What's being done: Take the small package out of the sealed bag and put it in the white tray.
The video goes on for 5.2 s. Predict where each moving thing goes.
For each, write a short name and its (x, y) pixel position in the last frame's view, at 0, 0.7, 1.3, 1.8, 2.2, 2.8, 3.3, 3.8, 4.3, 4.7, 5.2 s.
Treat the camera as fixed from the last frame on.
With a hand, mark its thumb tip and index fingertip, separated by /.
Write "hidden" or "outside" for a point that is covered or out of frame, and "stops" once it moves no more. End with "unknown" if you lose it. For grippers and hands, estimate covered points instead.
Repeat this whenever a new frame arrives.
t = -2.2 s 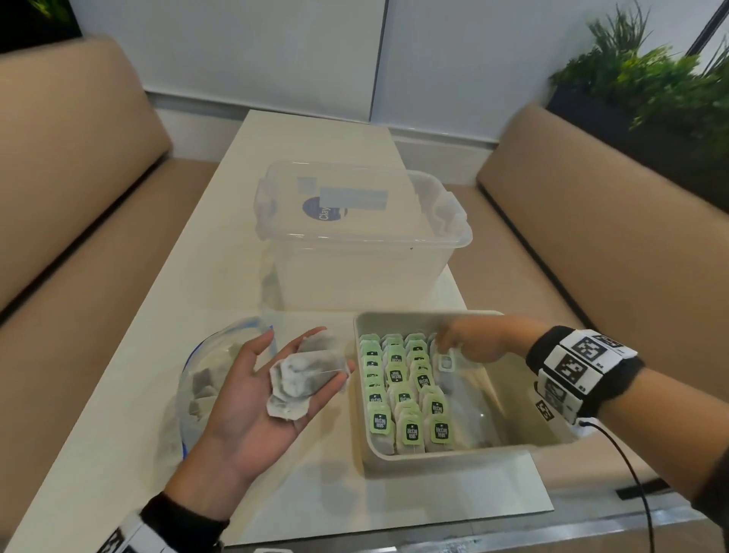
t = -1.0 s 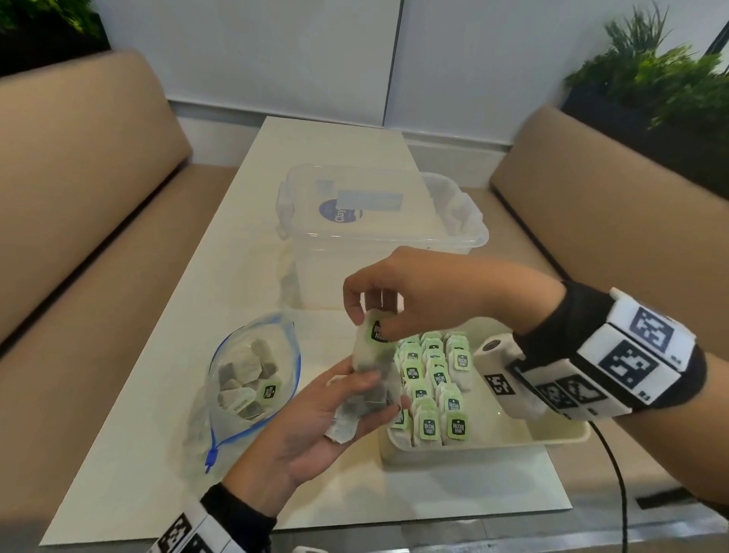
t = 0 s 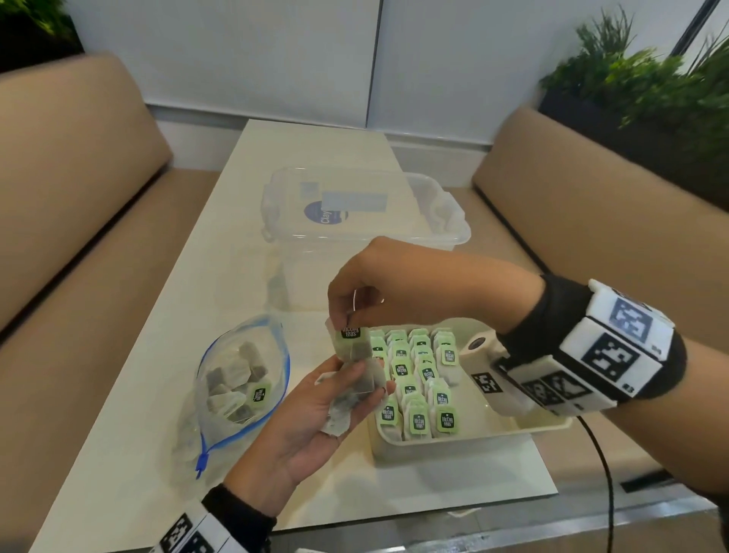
bunch of tea bags: (351, 399) (316, 382) (324, 362) (323, 363) (315, 366) (321, 393) (329, 393) (298, 393) (299, 380) (313, 358) (317, 334)
tea bag with green tag: (351, 342) (459, 375) (452, 369) (452, 369) (452, 369) (452, 369) (452, 369) (452, 369) hidden hidden hidden
tea bag with green tag: hidden hidden hidden (309, 339) (316, 331) (329, 332) (328, 331) (471, 367) (455, 379) (449, 373) (449, 373)
left hand: (375, 365)/(378, 360) (323, 368)/(332, 348) (316, 330)/(345, 318) (292, 313)/(331, 307) (295, 306)/(333, 303) (340, 350)/(345, 336) (342, 348)/(350, 332) (308, 359)/(310, 345) (291, 349)/(311, 340) (283, 323)/(318, 311) (276, 320)/(320, 308)
right hand: (349, 318)/(337, 329) (482, 342)/(456, 370) (434, 329)/(414, 325) (298, 361)/(311, 337) (316, 313)/(321, 321) (343, 309)/(327, 298) (333, 311)/(318, 298) (490, 345)/(465, 366) (474, 354)/(453, 367) (394, 348)/(380, 334) (310, 374)/(312, 369)

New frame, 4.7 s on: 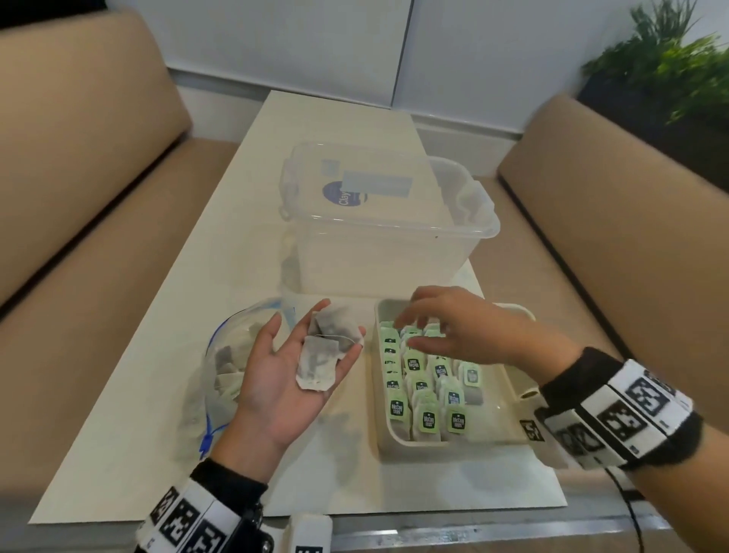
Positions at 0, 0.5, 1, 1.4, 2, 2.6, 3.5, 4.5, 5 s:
bunch of tea bags: (326, 348) (332, 322) (335, 358) (336, 353) (314, 353) (310, 354) (338, 344) (334, 382) (308, 344)
tea bag with green tag: hidden (316, 347) (339, 318) (339, 318) (494, 388) (476, 392) stops
tea bag with green tag: hidden hidden hidden hidden hidden hidden hidden (352, 355) (342, 311)
left hand: (298, 310)/(334, 298) (290, 305)/(337, 295) (337, 326)/(346, 313) (338, 333)/(340, 315) (313, 339)/(321, 326) (309, 352)/(318, 326) (317, 324)/(348, 302) (339, 358)/(363, 331) (356, 335)/(341, 307)
right hand: (411, 344)/(396, 328) (322, 366)/(325, 361) (337, 283)/(334, 286) (347, 286)/(343, 289) (495, 368)/(481, 380) (500, 372)/(471, 381) (367, 363)/(357, 337) (353, 323)/(348, 321) (364, 291)/(353, 274)

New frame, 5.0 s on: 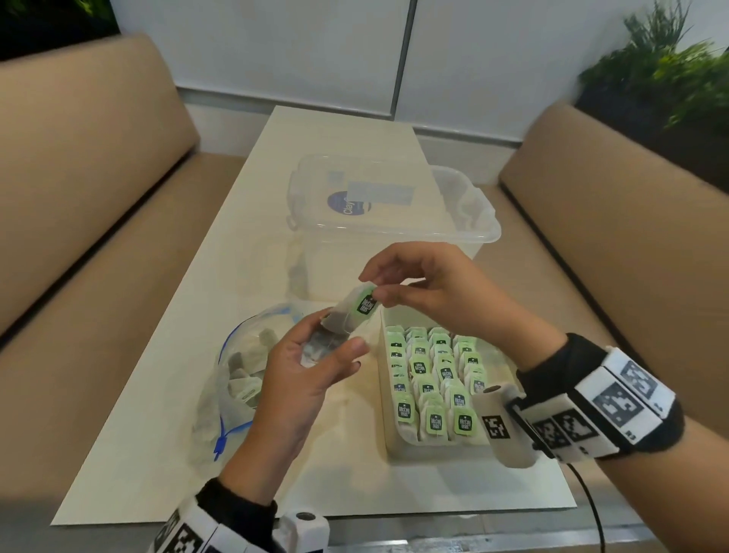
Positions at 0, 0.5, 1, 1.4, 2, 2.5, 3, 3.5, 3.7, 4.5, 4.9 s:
bunch of tea bags: (319, 345) (342, 347) hidden hidden hidden hidden hidden hidden hidden hidden hidden
tea bag with green tag: (353, 311) (383, 320) (500, 413) (484, 395) hidden hidden hidden (485, 396) (485, 396) hidden hidden
tea bag with green tag: hidden hidden (308, 359) (310, 350) (349, 352) (362, 325) (355, 301) (436, 340) (506, 397) (487, 407) (481, 416)
left hand: (365, 337)/(350, 311) (363, 341)/(370, 331) (313, 361)/(330, 342) (315, 365)/(329, 327) (342, 350)/(353, 314) (370, 356)/(361, 312) (367, 330)/(357, 304) (338, 337)/(330, 302) (304, 339)/(308, 322) (274, 339)/(288, 323) (175, 326)/(179, 309)
right hand: (372, 294)/(361, 279) (392, 303)/(384, 297) (510, 397)/(493, 407) (505, 375)/(480, 385) (353, 381)/(349, 349) (350, 309)/(349, 297) (367, 284)/(365, 276) (446, 322)/(430, 332) (513, 380)/(498, 395) (507, 377)/(483, 394) (441, 334)/(411, 345)

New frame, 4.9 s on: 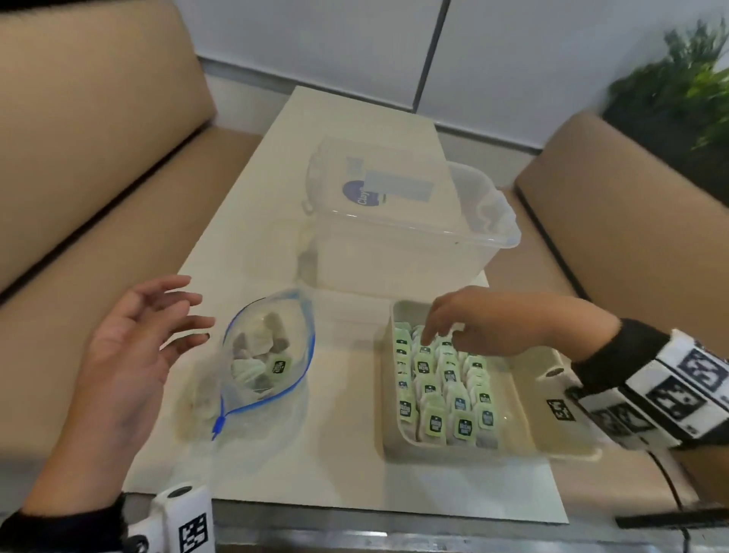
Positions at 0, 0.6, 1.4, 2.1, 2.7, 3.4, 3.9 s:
clear zip bag with blue seal: (264, 353) (254, 362) (261, 364) (262, 371) (263, 347) stops
handful of green-tagged tea bags: hidden hidden hidden (252, 349) (308, 295) (307, 348) (315, 365)
left hand: (183, 300)/(190, 283) (271, 426)/(223, 350) (268, 420)/(232, 353) (242, 408)/(224, 362) (169, 308)/(188, 264) (299, 306)/(335, 302) (318, 315)/(348, 308)
right hand: (453, 336)/(419, 345) (254, 379)/(259, 362) (231, 384)/(247, 389) (236, 337)/(238, 323) (282, 275)/(279, 261) (289, 373)/(291, 283) (351, 324)/(336, 320)

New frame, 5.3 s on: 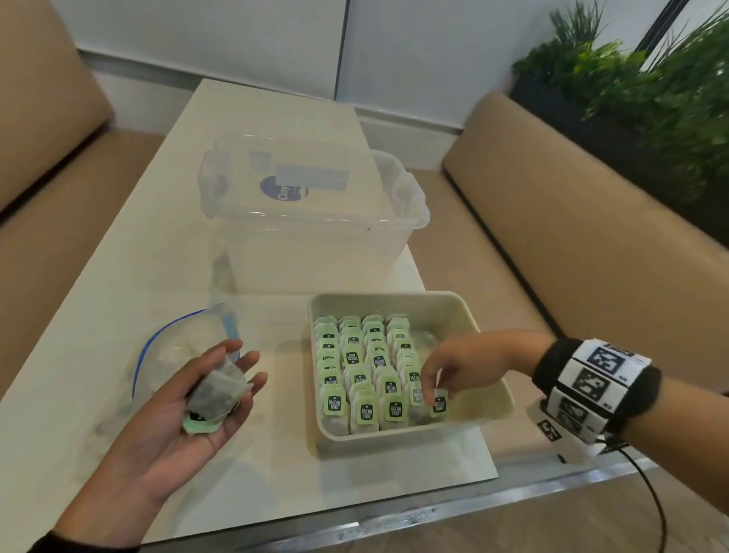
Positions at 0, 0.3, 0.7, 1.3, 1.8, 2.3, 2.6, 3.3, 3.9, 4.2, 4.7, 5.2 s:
handful of green-tagged tea bags: (214, 397) (213, 396) (211, 394) (207, 389) (240, 361) (229, 371) (243, 370) (254, 404) (261, 387) (208, 390) (217, 387) (222, 379)
tea bag with green tag: (437, 405) (429, 402) (437, 399) (420, 407) (411, 409) (411, 409) (411, 409) (411, 409) (411, 409) (411, 409) hidden hidden
tea bag with green tag: hidden hidden hidden hidden (255, 370) (252, 368) (259, 366) (264, 331) (292, 324) (420, 379) (429, 408) (422, 409)
left hand: (210, 385)/(235, 347) (209, 378)/(235, 345) (207, 375)/(231, 344) (197, 373)/(232, 342) (238, 321)/(273, 313) (237, 319)/(268, 328) (250, 324)/(273, 331) (276, 390)/(298, 345) (283, 362)/(300, 340) (202, 383)/(238, 336) (207, 388)/(239, 344) (216, 350)/(254, 334)
right hand: (447, 388)/(428, 405) (452, 369)/(417, 400) (442, 374)/(424, 402) (440, 378)/(414, 406) (293, 359)/(288, 345) (238, 388)/(238, 355) (262, 370)/(245, 364) (254, 312)/(219, 287) (293, 312)/(293, 309) (424, 366)/(414, 363) (428, 396)/(418, 399) (422, 404)/(411, 391)

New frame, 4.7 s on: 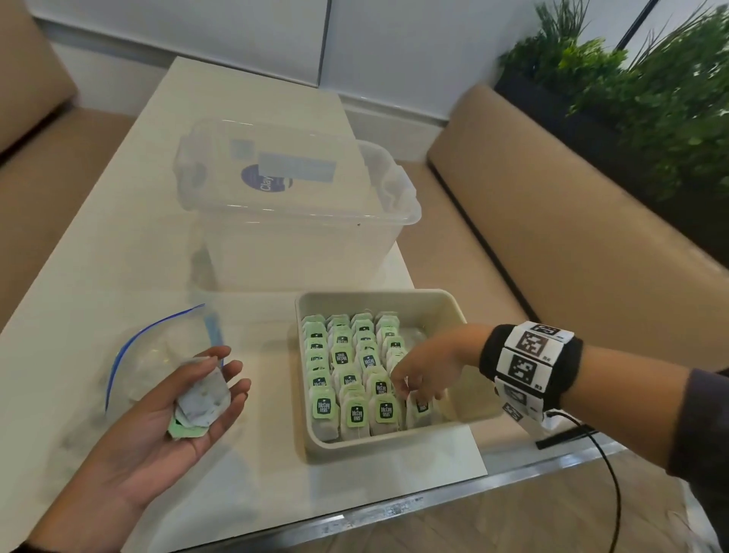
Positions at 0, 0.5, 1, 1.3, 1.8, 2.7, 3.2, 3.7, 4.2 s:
handful of green-tagged tea bags: (200, 400) (205, 390) (249, 356) (239, 377) (238, 410) (237, 386) (214, 387) (210, 381) (229, 368)
tea bag with green tag: hidden hidden (239, 354) (226, 376) (228, 386) (266, 341) (437, 354) (410, 333) (408, 329)
left hand: (189, 405)/(223, 350) (198, 360)/(239, 339) (233, 312)/(286, 309) (233, 330)/(289, 326) (253, 344)/(294, 342) (270, 351)/(276, 332) (236, 353)/(251, 335) (226, 350)/(241, 334) (218, 334)/(256, 321)
right hand: (419, 396)/(409, 399) (413, 404)/(402, 391) (264, 381)/(243, 339) (263, 390)/(249, 346) (266, 388)/(255, 357) (301, 306)/(289, 299) (439, 333)/(433, 350) (427, 326)/(408, 328) (428, 323)/(405, 323)

